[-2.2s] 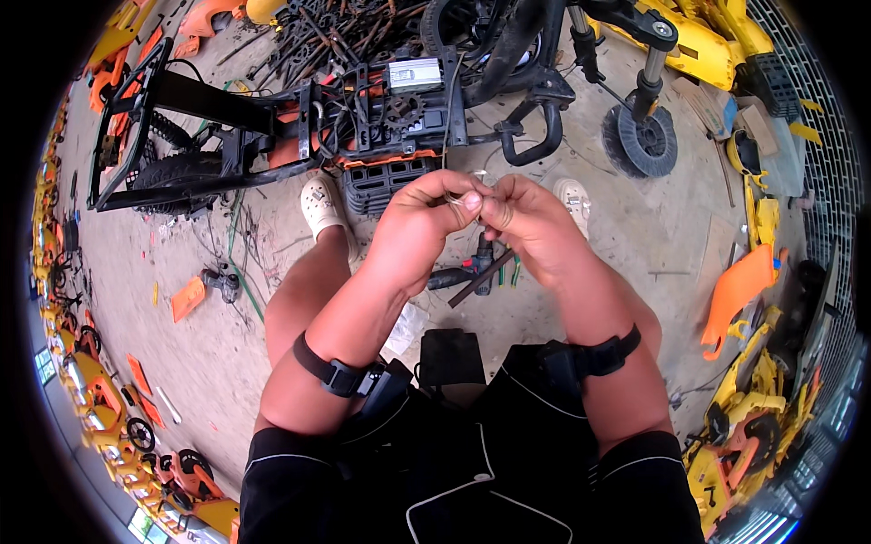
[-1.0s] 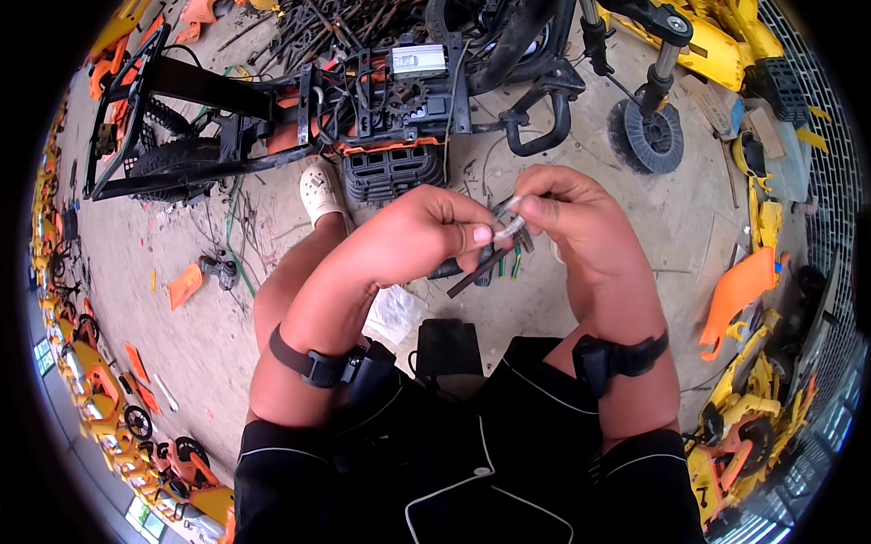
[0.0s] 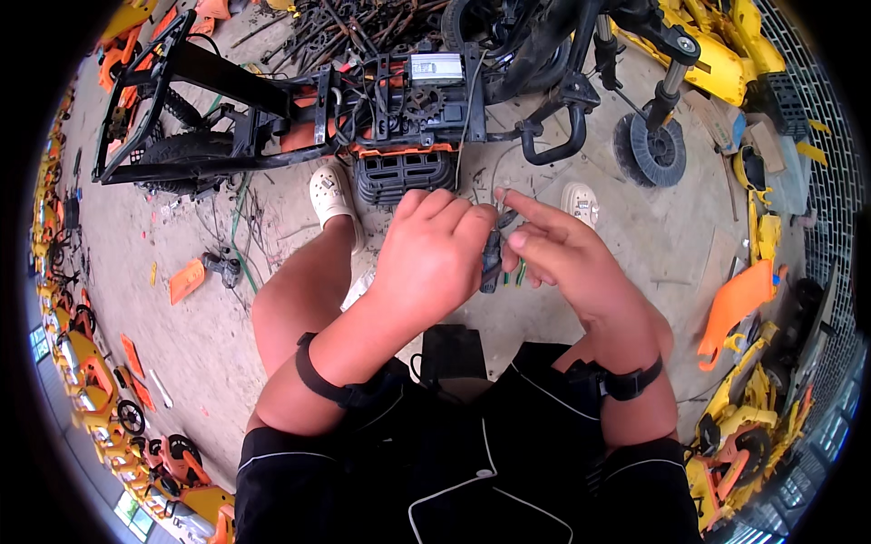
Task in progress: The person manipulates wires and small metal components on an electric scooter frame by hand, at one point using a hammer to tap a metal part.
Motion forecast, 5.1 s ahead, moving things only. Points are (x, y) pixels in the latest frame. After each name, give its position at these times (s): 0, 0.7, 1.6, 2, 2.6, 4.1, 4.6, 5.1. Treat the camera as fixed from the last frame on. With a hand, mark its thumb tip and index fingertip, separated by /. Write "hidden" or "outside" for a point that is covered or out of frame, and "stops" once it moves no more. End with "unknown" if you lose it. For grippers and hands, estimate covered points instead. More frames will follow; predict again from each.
short silver stranded wire: (498, 218) (497, 238) (519, 242) (517, 203) (514, 249) (524, 245) (534, 202) (532, 223)
left hand: (466, 232)/(488, 216) (477, 232)/(478, 243) (499, 236)/(500, 243) (489, 217)/(498, 218) (503, 245)/(507, 255) (511, 242)/(514, 260) (490, 195)/(477, 145) (497, 226)/(515, 203)
right hand: (522, 235)/(502, 203) (537, 268)/(520, 249) (544, 264)/(537, 255) (531, 246)/(525, 192) (537, 275)/(540, 264) (542, 240)/(545, 234) (554, 207)/(551, 220) (548, 217)/(546, 235)

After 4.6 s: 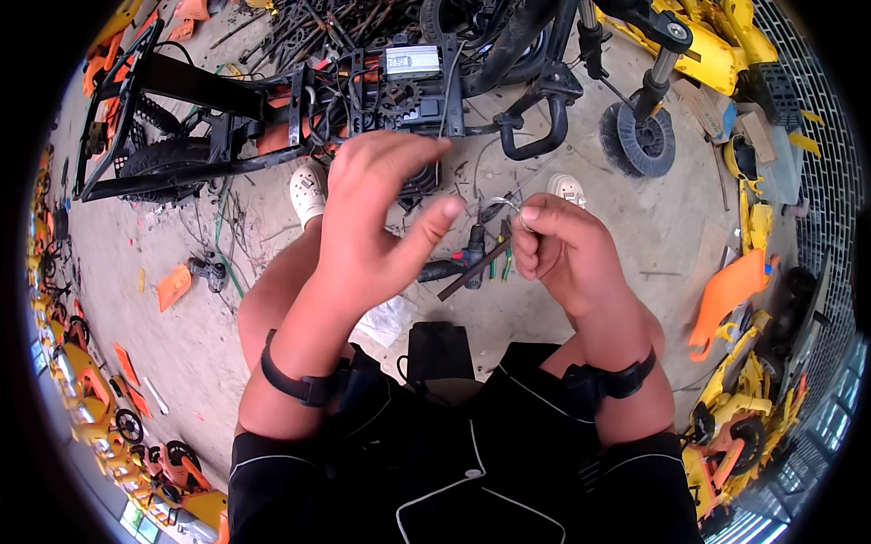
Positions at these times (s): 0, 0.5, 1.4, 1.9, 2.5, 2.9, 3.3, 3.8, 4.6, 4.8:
short silver stranded wire: (509, 204) (507, 226) (486, 201) (499, 225) (494, 200) (500, 209) (502, 212) (504, 220) (483, 231) (491, 215)
left hand: (458, 201)/(442, 146) (470, 231)/(487, 207) (465, 193)/(480, 208) (482, 232)/(482, 207) (483, 213)/(473, 173) (489, 224)/(488, 185) (485, 220)/(487, 203) (487, 227)/(482, 225) (467, 234)/(466, 241) (465, 228)/(469, 218)
right hand: (530, 208)/(528, 222) (524, 220)/(522, 239) (508, 217)/(506, 199) (519, 213)/(501, 229) (525, 198)/(508, 211) (524, 205)/(513, 214) (522, 209)/(513, 218) (514, 225)/(517, 206) (501, 238)/(505, 219) (522, 208)/(500, 230)

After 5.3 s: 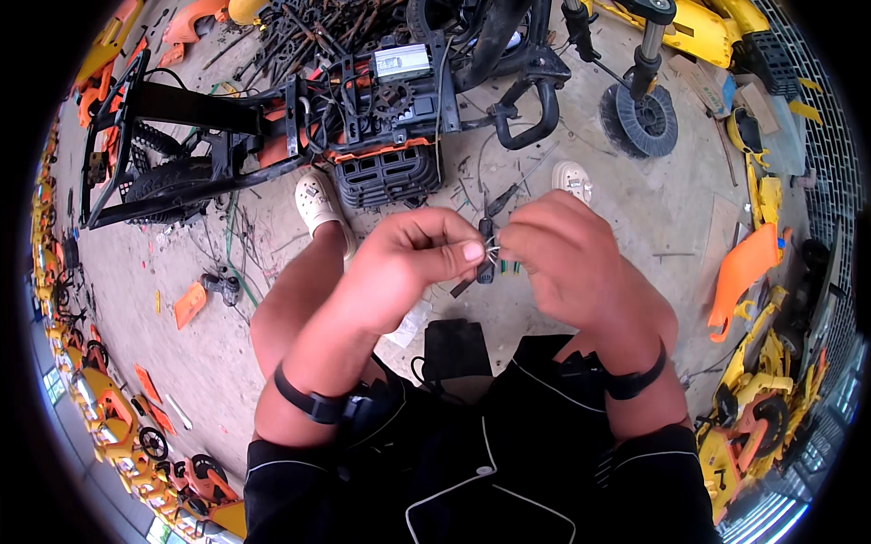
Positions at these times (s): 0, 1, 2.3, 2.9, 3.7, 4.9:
short silver stranded wire: (491, 249) (490, 251) (490, 213) (503, 246) (513, 258) (506, 242)
left hand: (474, 250)/(475, 246) (475, 247)/(483, 251) (475, 227)/(472, 232) (487, 246)/(493, 259) (492, 264)/(497, 274) (464, 261)/(486, 242)
right hand: (506, 246)/(506, 232) (513, 259)/(505, 239) (513, 229)/(507, 205) (524, 243)/(514, 227) (529, 259)/(528, 241) (534, 229)/(513, 250)

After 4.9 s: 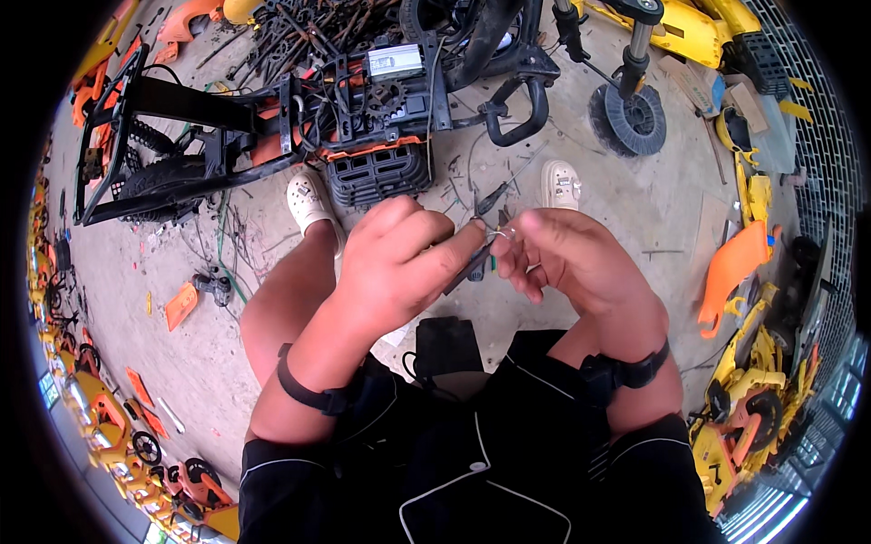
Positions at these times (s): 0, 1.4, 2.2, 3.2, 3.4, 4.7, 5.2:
short silver stranded wire: (498, 233) (495, 253) (493, 244) (491, 253) (495, 260) (507, 273) (499, 227)
left hand: (458, 252)/(479, 232) (486, 262)/(485, 256) (479, 253)/(478, 254) (464, 256)/(473, 248) (480, 267)/(476, 269) (481, 267)/(479, 287) (485, 256)/(471, 206)
right hand: (526, 219)/(505, 241) (505, 259)/(511, 245) (504, 253)/(503, 241) (505, 243)/(508, 264) (512, 268)/(510, 260) (520, 273)/(529, 265) (522, 228)/(524, 241)

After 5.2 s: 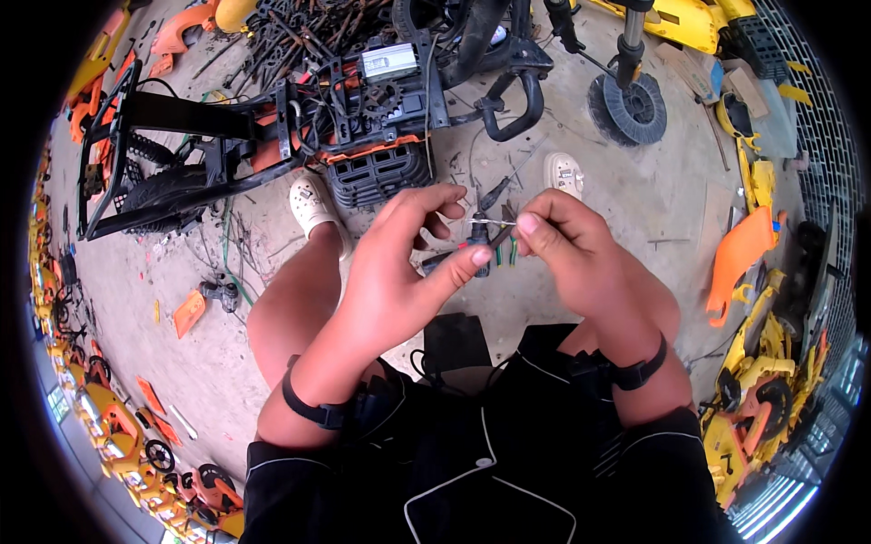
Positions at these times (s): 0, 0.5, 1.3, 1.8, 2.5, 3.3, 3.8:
short silver stranded wire: (497, 222) (498, 232) (488, 244) (480, 265) (485, 249) (485, 225) (487, 222)
left hand: (483, 252)/(467, 203) (482, 250)/(480, 233) (475, 248)/(473, 242) (474, 263)/(472, 273) (477, 256)/(471, 250) (472, 247)/(465, 212) (459, 233)/(457, 221)
right hand: (520, 222)/(522, 235) (505, 231)/(508, 247) (492, 242)/(495, 253) (499, 263)/(500, 260) (494, 252)/(503, 247) (510, 235)/(517, 228) (505, 225)/(499, 219)

